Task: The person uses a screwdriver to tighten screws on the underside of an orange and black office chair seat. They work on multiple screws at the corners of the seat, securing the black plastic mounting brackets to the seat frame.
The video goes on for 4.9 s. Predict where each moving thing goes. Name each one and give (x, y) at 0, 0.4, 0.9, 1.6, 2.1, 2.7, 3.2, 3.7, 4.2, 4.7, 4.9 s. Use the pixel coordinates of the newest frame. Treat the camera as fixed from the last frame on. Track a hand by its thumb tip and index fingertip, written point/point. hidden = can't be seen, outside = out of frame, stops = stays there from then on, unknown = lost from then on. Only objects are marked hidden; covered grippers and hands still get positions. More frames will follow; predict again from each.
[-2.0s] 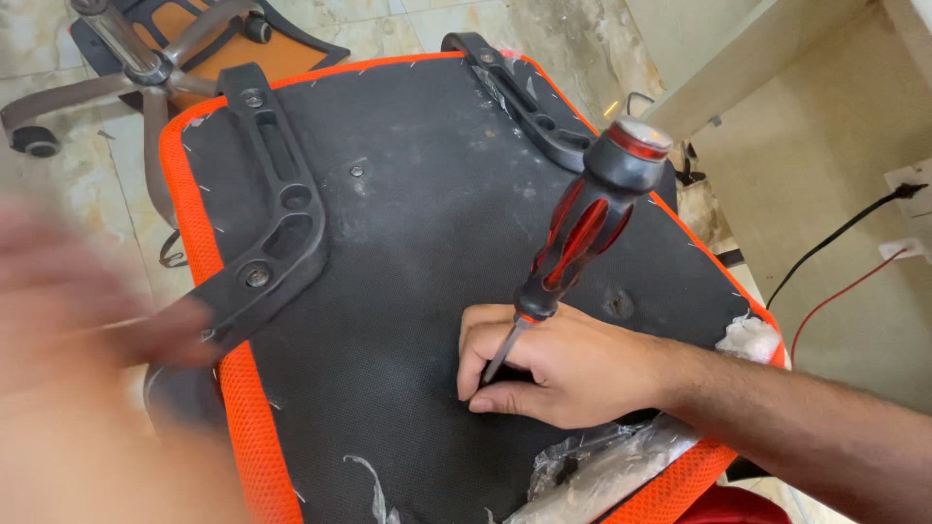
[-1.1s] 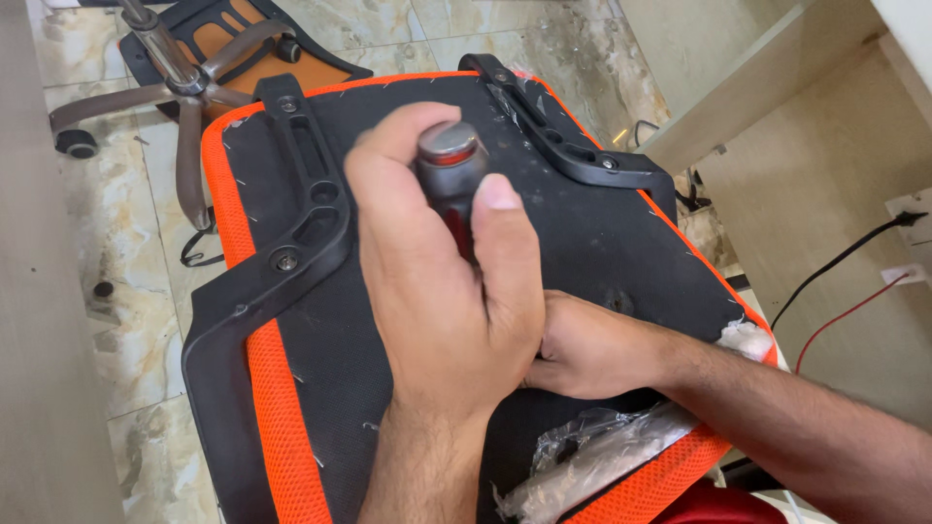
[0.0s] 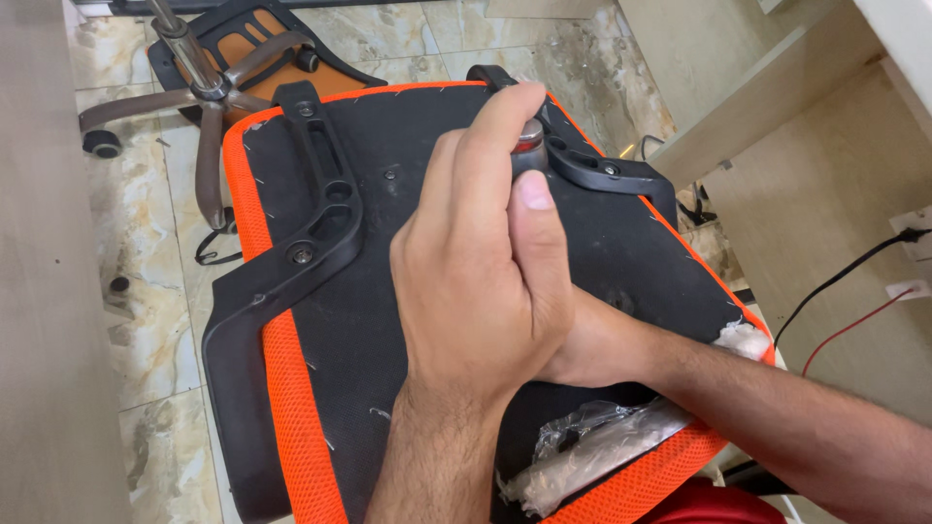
red and black screwdriver: (524, 163) (523, 157) (488, 213) (496, 207) (518, 185) (534, 214) (538, 221) (506, 207) (556, 185) (502, 205) (505, 196)
left hand: (554, 180)/(523, 98) (545, 188)/(520, 92) (531, 178)/(485, 115) (540, 193)/(514, 116) (559, 194)/(525, 107) (601, 220)/(534, 112) (616, 231)/(552, 132) (558, 193)/(497, 106) (569, 191)/(555, 78) (543, 179)/(508, 91) (540, 186)/(491, 91)
right hand: (491, 362)/(469, 314) (493, 365)/(471, 317) (493, 381)/(466, 349) (483, 362)/(458, 305) (493, 369)/(463, 314) (493, 364)/(458, 321) (499, 367)/(477, 337) (494, 367)/(463, 320) (497, 353)/(474, 324) (499, 371)/(470, 317) (495, 372)/(467, 311)

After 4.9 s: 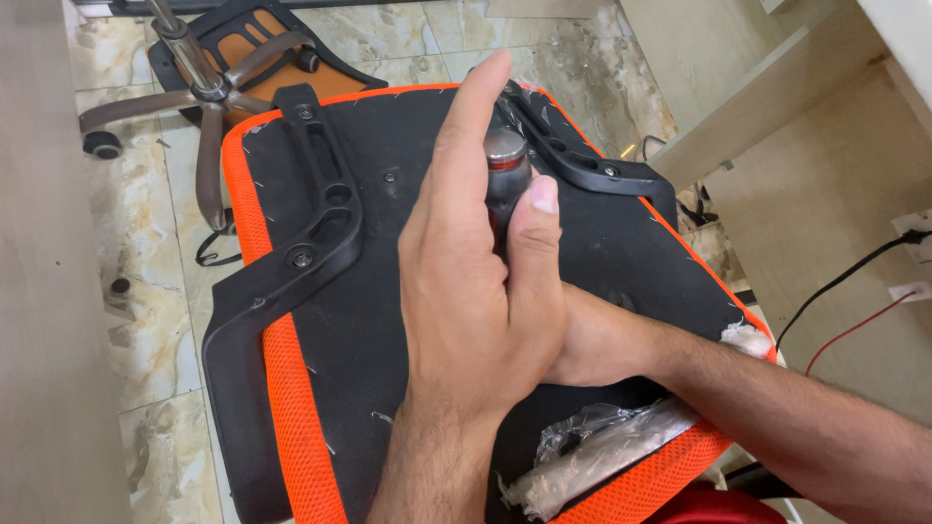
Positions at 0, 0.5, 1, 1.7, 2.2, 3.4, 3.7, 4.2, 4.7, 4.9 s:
red and black screwdriver: (502, 196) (522, 195) (524, 189) (528, 189) hidden (490, 274) (460, 200) (447, 190) (479, 165) (477, 192)
left hand: (537, 187)/(487, 92) (571, 184)/(494, 96) (553, 183)/(511, 107) (558, 184)/(520, 88) (562, 194)/(519, 111) (562, 188)/(511, 247) (527, 130)/(435, 115) (504, 118)/(459, 146) (519, 135)/(512, 148) (541, 153)/(429, 126)
right hand: (494, 372)/(465, 311) (495, 367)/(471, 320) (502, 368)/(474, 316) (498, 366)/(471, 320) (506, 368)/(478, 324) (495, 384)/(480, 352) (496, 386)/(470, 362) (500, 389)/(475, 363) (495, 390)/(485, 362) (496, 370)/(469, 311)

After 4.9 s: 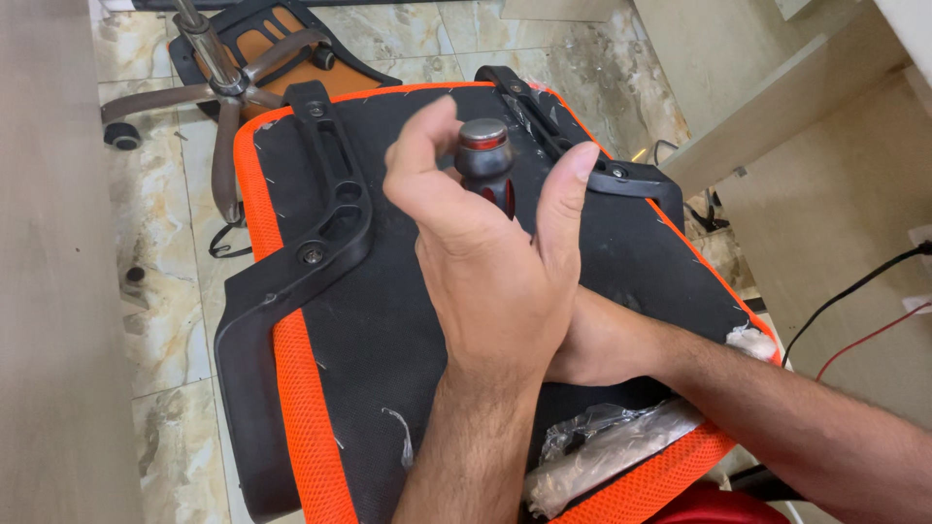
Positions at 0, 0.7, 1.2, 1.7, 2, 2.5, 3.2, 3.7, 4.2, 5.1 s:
red and black screwdriver: (494, 192) (545, 202) (560, 208) (568, 147) (533, 201) (564, 215) (544, 190) (445, 174) (492, 192) (510, 195)
left hand: (564, 154)/(453, 125) (598, 176)/(522, 104) (629, 167)/(539, 138) (573, 167)/(573, 135) (602, 153)/(542, 150) (625, 191)/(538, 126) (531, 170)/(504, 110) (477, 145)/(480, 114) (532, 161)/(525, 135) (555, 167)/(546, 150)
right hand: (506, 370)/(480, 310) (515, 365)/(490, 318) (516, 368)/(499, 329) (505, 377)/(485, 326) (508, 370)/(488, 326) (513, 367)/(498, 334) (506, 390)/(480, 354) (512, 384)/(494, 360) (508, 389)/(488, 361) (500, 360)/(486, 333)

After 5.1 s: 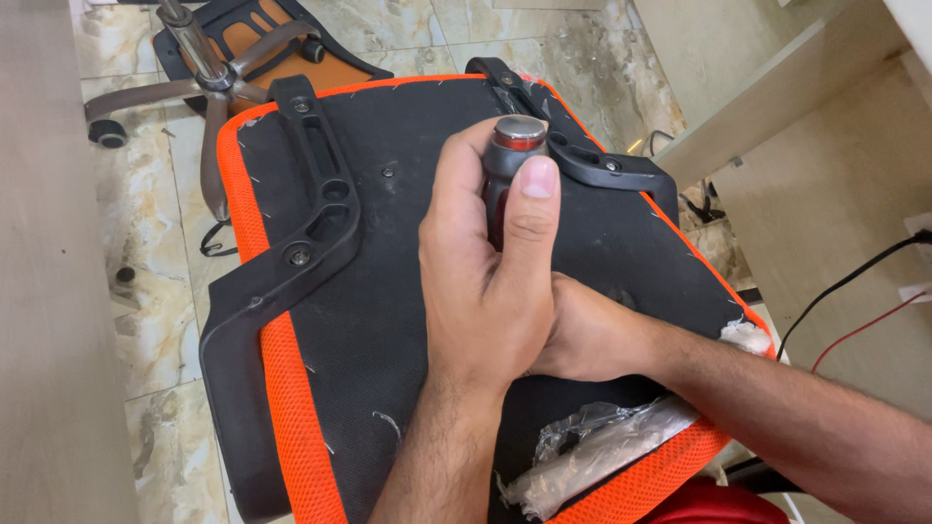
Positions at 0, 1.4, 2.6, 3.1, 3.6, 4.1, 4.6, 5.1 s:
red and black screwdriver: (499, 196) (514, 208) (514, 207) (550, 213) (609, 187) (576, 167) (545, 198) (539, 206)
left hand: (541, 169)/(533, 151) (558, 179)/(554, 161) (554, 174)/(546, 153) (594, 188)/(592, 165) (614, 209)/(616, 147) (584, 185)/(554, 78) (590, 185)/(559, 90) (585, 186)/(548, 112)
right hand: (495, 362)/(480, 334) (523, 363)/(490, 313) (518, 345)/(491, 306) (519, 350)/(494, 301) (535, 345)/(513, 315) (522, 350)/(501, 316) (513, 353)/(494, 324) (511, 357)/(486, 323)

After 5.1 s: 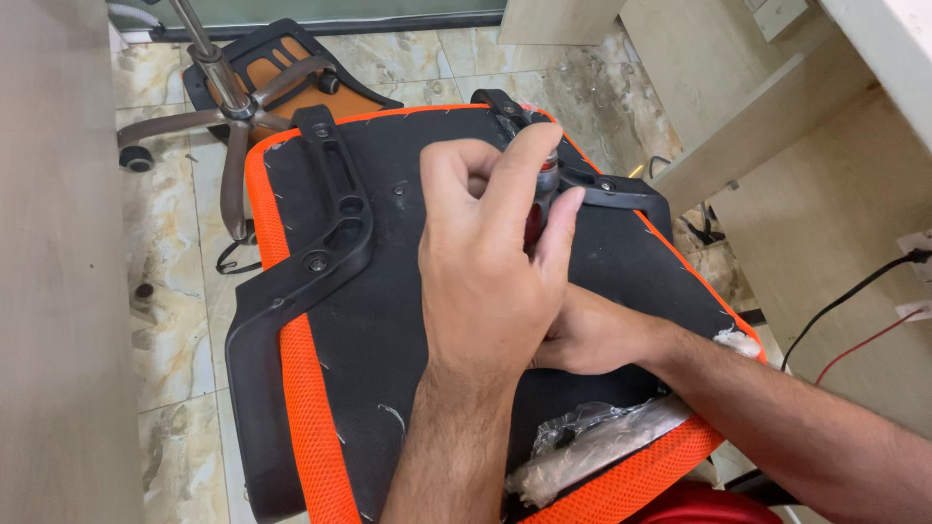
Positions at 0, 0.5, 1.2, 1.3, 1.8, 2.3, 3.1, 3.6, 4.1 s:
red and black screwdriver: (537, 215) (530, 226) (600, 254) (588, 241) (567, 193) (541, 201) (550, 217) (531, 205) (504, 222)
left hand: (577, 195)/(542, 129) (594, 220)/(515, 142) (558, 217)/(542, 119) (613, 222)/(572, 131) (574, 211)/(569, 144) (568, 198)/(559, 142) (586, 208)/(543, 126) (553, 207)/(533, 135) (553, 187)/(513, 121)
right hand: (512, 361)/(488, 329) (508, 362)/(488, 334) (515, 360)/(500, 333) (524, 368)/(507, 338) (521, 354)/(502, 329) (511, 351)/(493, 321) (506, 356)/(488, 322) (498, 354)/(479, 313) (501, 366)/(480, 332)

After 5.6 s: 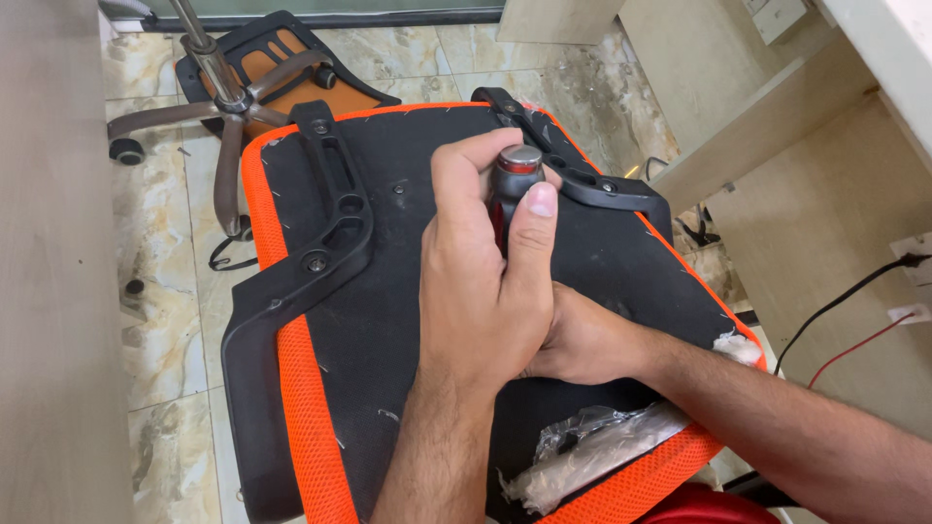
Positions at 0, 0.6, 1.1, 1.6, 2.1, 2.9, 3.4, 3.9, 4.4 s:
red and black screwdriver: (505, 211) (547, 229) (533, 218) (559, 221) (568, 263) (518, 200) (541, 235) (538, 227) (548, 225)
left hand: (550, 195)/(511, 148) (589, 223)/(533, 131) (574, 214)/(555, 141) (590, 199)/(581, 271) (656, 257)/(597, 280) (548, 178)/(533, 139) (613, 200)/(536, 152) (594, 214)/(517, 152) (611, 213)/(551, 154)
right hand: (498, 366)/(479, 328) (500, 367)/(484, 317) (496, 376)/(479, 326) (499, 378)/(491, 340) (511, 354)/(501, 318) (515, 367)/(488, 309) (507, 358)/(490, 325) stops

